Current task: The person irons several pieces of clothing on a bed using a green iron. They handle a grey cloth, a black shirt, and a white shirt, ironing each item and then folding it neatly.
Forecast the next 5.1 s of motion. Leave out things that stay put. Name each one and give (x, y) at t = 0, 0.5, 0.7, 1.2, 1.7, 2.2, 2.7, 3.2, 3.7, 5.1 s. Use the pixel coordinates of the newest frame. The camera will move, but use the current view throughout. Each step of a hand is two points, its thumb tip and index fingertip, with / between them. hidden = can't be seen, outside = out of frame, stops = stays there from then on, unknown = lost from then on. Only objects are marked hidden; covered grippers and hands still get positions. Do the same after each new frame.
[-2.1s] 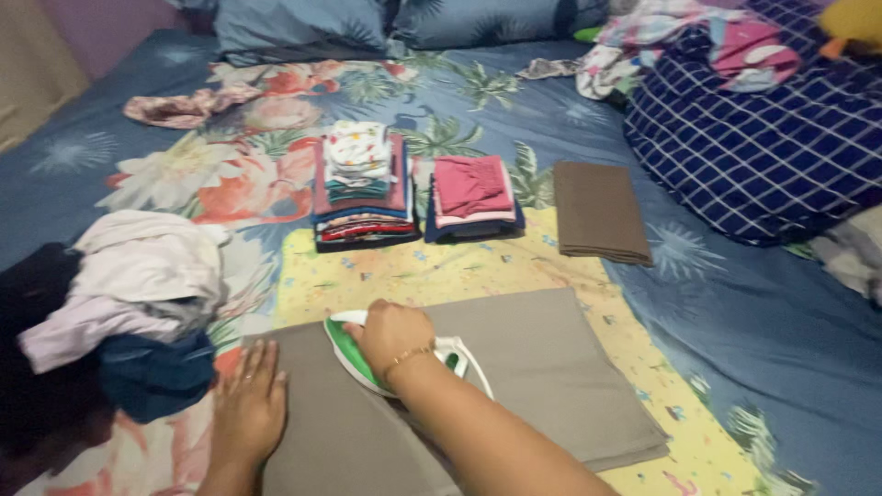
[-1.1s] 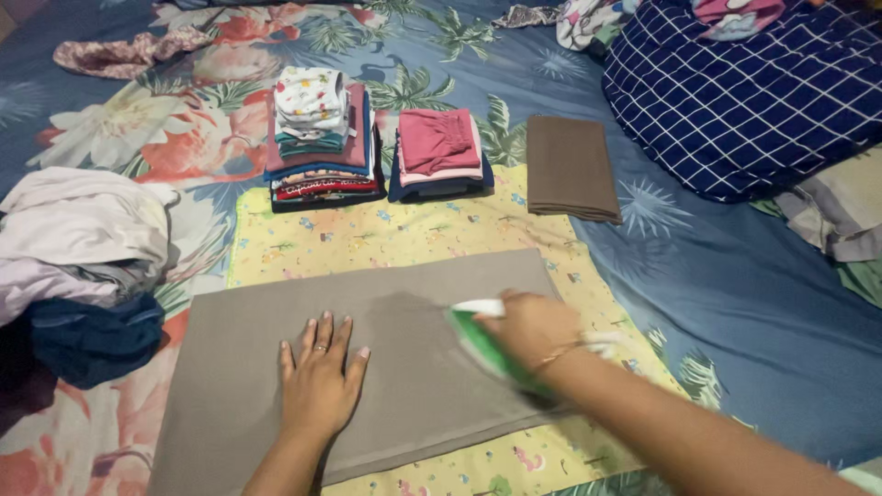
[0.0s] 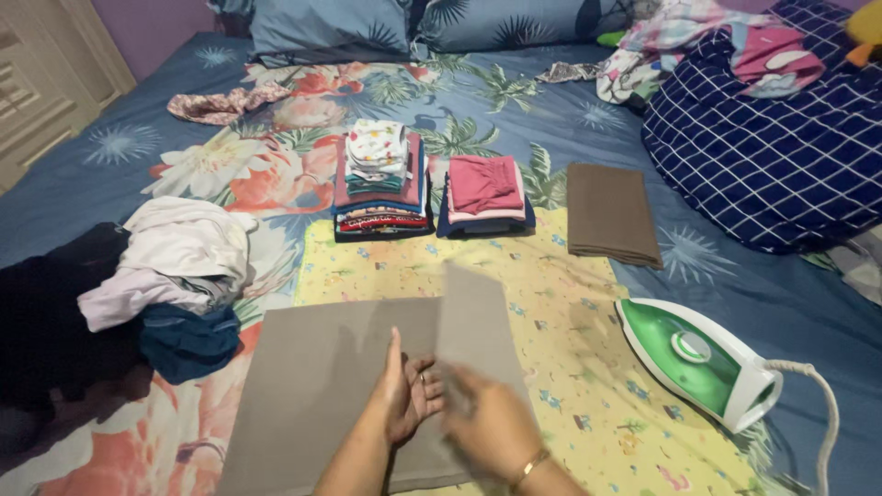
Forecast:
green and white iron: (696, 362) (696, 362) (696, 362) (654, 367) (461, 433) (448, 314) (587, 308) (602, 314) stops
grey cloth: (379, 393) (376, 394) (376, 398) (386, 393) (380, 378) (379, 387) (383, 382) (471, 410) (428, 220) (413, 373)
left hand: (393, 334)/(438, 357) (448, 375)/(426, 341) (436, 382)/(405, 348) (456, 453)/(418, 374) (412, 410)/(400, 399) (494, 438)/(491, 430) (521, 429)/(520, 408) (413, 440)/(440, 402) (302, 130)/(332, 130) (349, 387)/(352, 362)
right hand: (447, 416)/(453, 363) (467, 460)/(483, 385) (548, 401)/(567, 363) (620, 333)/(656, 342) (432, 449)/(456, 416) (422, 304)/(454, 292) (552, 280)/(578, 264) (590, 386)/(558, 367) (576, 165)/(565, 154) (484, 358)/(487, 347)

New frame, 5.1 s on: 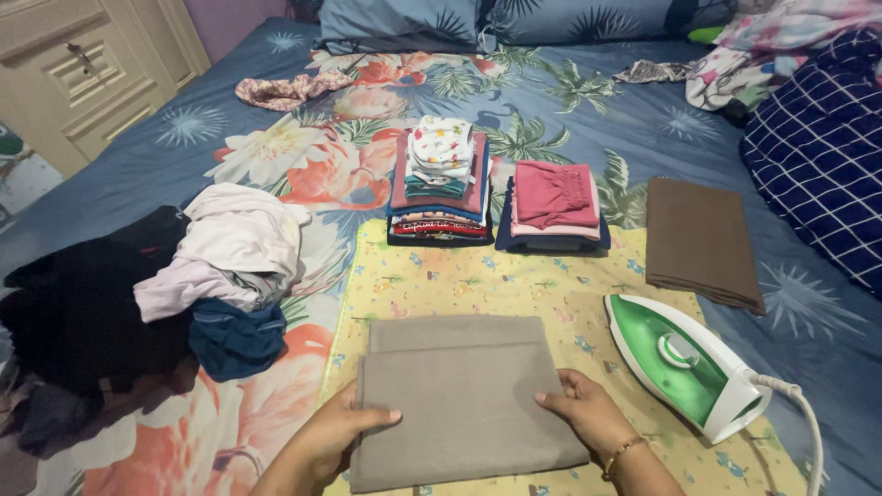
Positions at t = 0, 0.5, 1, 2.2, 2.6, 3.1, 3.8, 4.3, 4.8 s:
green and white iron: (684, 365) (684, 365) (684, 365) (684, 365) (684, 365) (684, 365) (684, 365) (686, 358) (524, 395)
grey cloth: (462, 402) (470, 424) (474, 457) (470, 443) (472, 449) (467, 411) (465, 395) (472, 401) (436, 400)
left hand: (395, 414)/(398, 382) outside/(384, 477) outside outside outside/(381, 489) (385, 426)/(401, 388) (466, 413)/(445, 349) (417, 395)/(384, 338) (274, 324)/(295, 291)
right hand: (541, 396)/(543, 381) (609, 487)/(576, 458) outside/(564, 482) (597, 465)/(612, 450) outside (553, 406)/(555, 368) (459, 405)/(480, 347) (618, 350)/(669, 325) (494, 384)/(538, 367)

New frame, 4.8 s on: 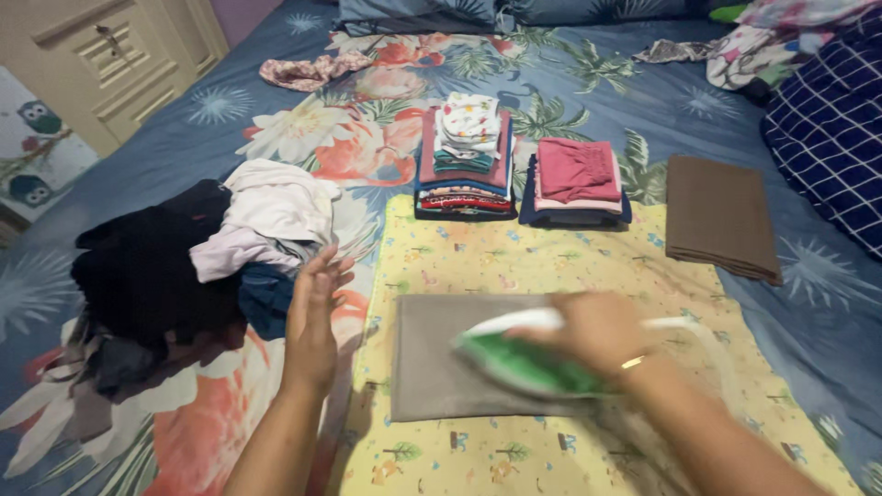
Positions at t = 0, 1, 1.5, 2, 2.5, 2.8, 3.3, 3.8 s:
green and white iron: (544, 357) (448, 342) (646, 333) (709, 357) (677, 342) (667, 325) (517, 300) (608, 316)
grey cloth: (462, 358) (464, 379) (488, 363) (591, 358) (521, 366) (522, 370) (510, 381) (518, 380)
left hand: (321, 277)/(334, 251) (452, 426)/(450, 424) (467, 423)/(466, 388) (558, 316)/(566, 307) (475, 357)/(444, 328) (483, 430)/(460, 354) (476, 447)/(438, 363) (421, 388)/(411, 359)
right hand: (518, 343)/(559, 330) (413, 328)/(451, 312) (604, 300)/(641, 302) (654, 300)/(690, 315) (659, 295)/(694, 311) (634, 274)/(679, 280) (489, 277)/(526, 274) (573, 289)/(613, 291)

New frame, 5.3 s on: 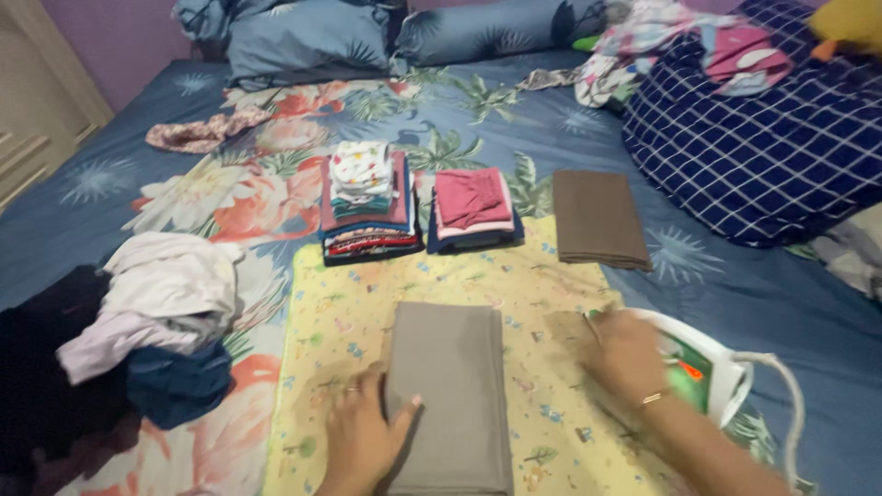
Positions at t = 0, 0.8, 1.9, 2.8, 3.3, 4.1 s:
grey cloth: (446, 400) (449, 371) (612, 203) (603, 216) stops
bundle of dark clothes: (48, 386) (48, 386) (48, 386) (48, 386) (48, 386) (212, 365)
left hand: (418, 406)/(381, 366) (425, 388)/(411, 370) (575, 218)/(563, 204) (466, 289)/(458, 272) (166, 382)/(63, 349) (295, 383)/(278, 352)
right hand: (579, 358)/(588, 337) (475, 389)/(493, 370) (639, 220)/(651, 190) (463, 303)/(453, 259) (296, 396)/(319, 342) (332, 339)/(346, 328)

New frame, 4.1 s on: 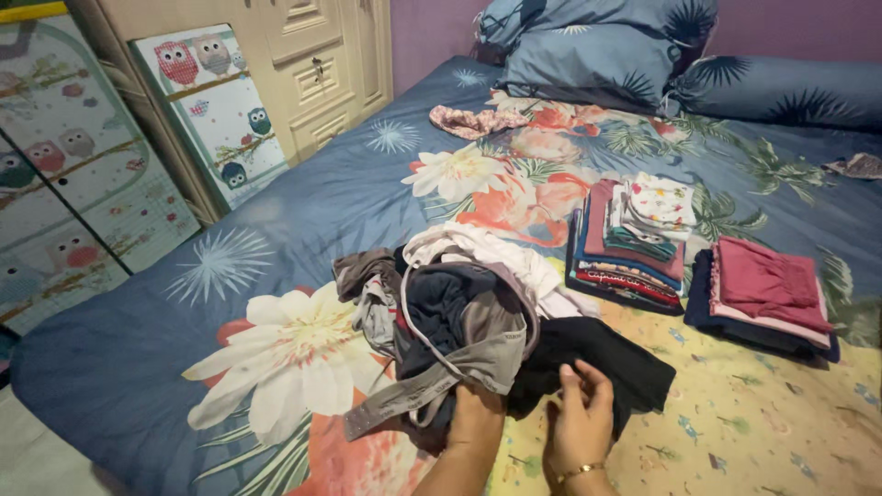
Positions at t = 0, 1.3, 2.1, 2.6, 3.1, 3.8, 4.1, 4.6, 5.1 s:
black boxer shorts: (599, 365) outside outside outside outside (846, 472) outside outside outside
bundle of dark clothes: (448, 338) (529, 393) stops
left hand: (495, 388)/(494, 351) (575, 472)/(543, 418) outside outside outside (723, 454)/(661, 331) outside/(637, 463) (679, 433)/(770, 474) outside
right hand: (563, 371)/(573, 366) outside outside outside outside outside outside outside outside

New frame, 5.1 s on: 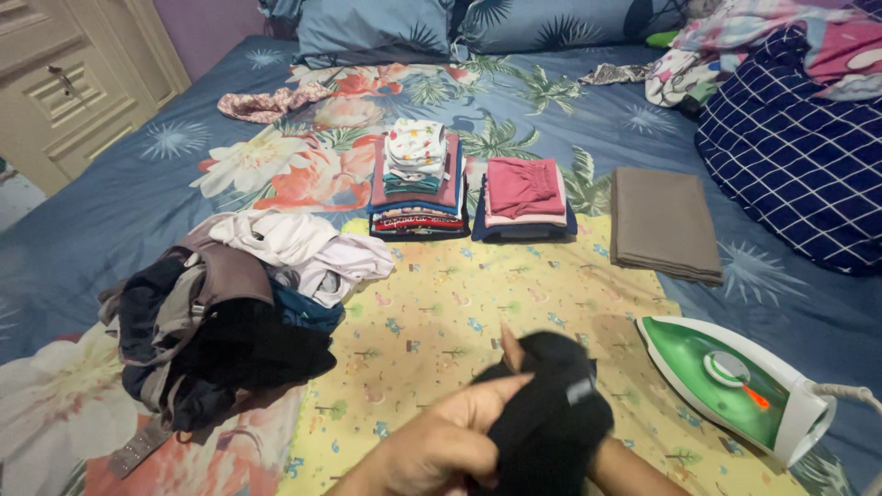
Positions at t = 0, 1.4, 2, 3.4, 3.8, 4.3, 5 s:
black boxer shorts: (549, 411) (506, 276) (506, 338) (490, 336) (481, 316) (488, 268) (487, 194)
left hand: (488, 455)/(552, 386) (556, 268)/(548, 284) (332, 268)/(322, 277) (311, 318)/(309, 301) (330, 244)/(325, 236) (335, 344)/(346, 340) (319, 177)/(324, 169)
right hand: (514, 384)/(495, 369) (507, 367)/(555, 316) (659, 324)/(664, 318) (661, 284)/(662, 269) (651, 254)/(659, 242) (649, 340)/(640, 343) (662, 204)/(660, 193)

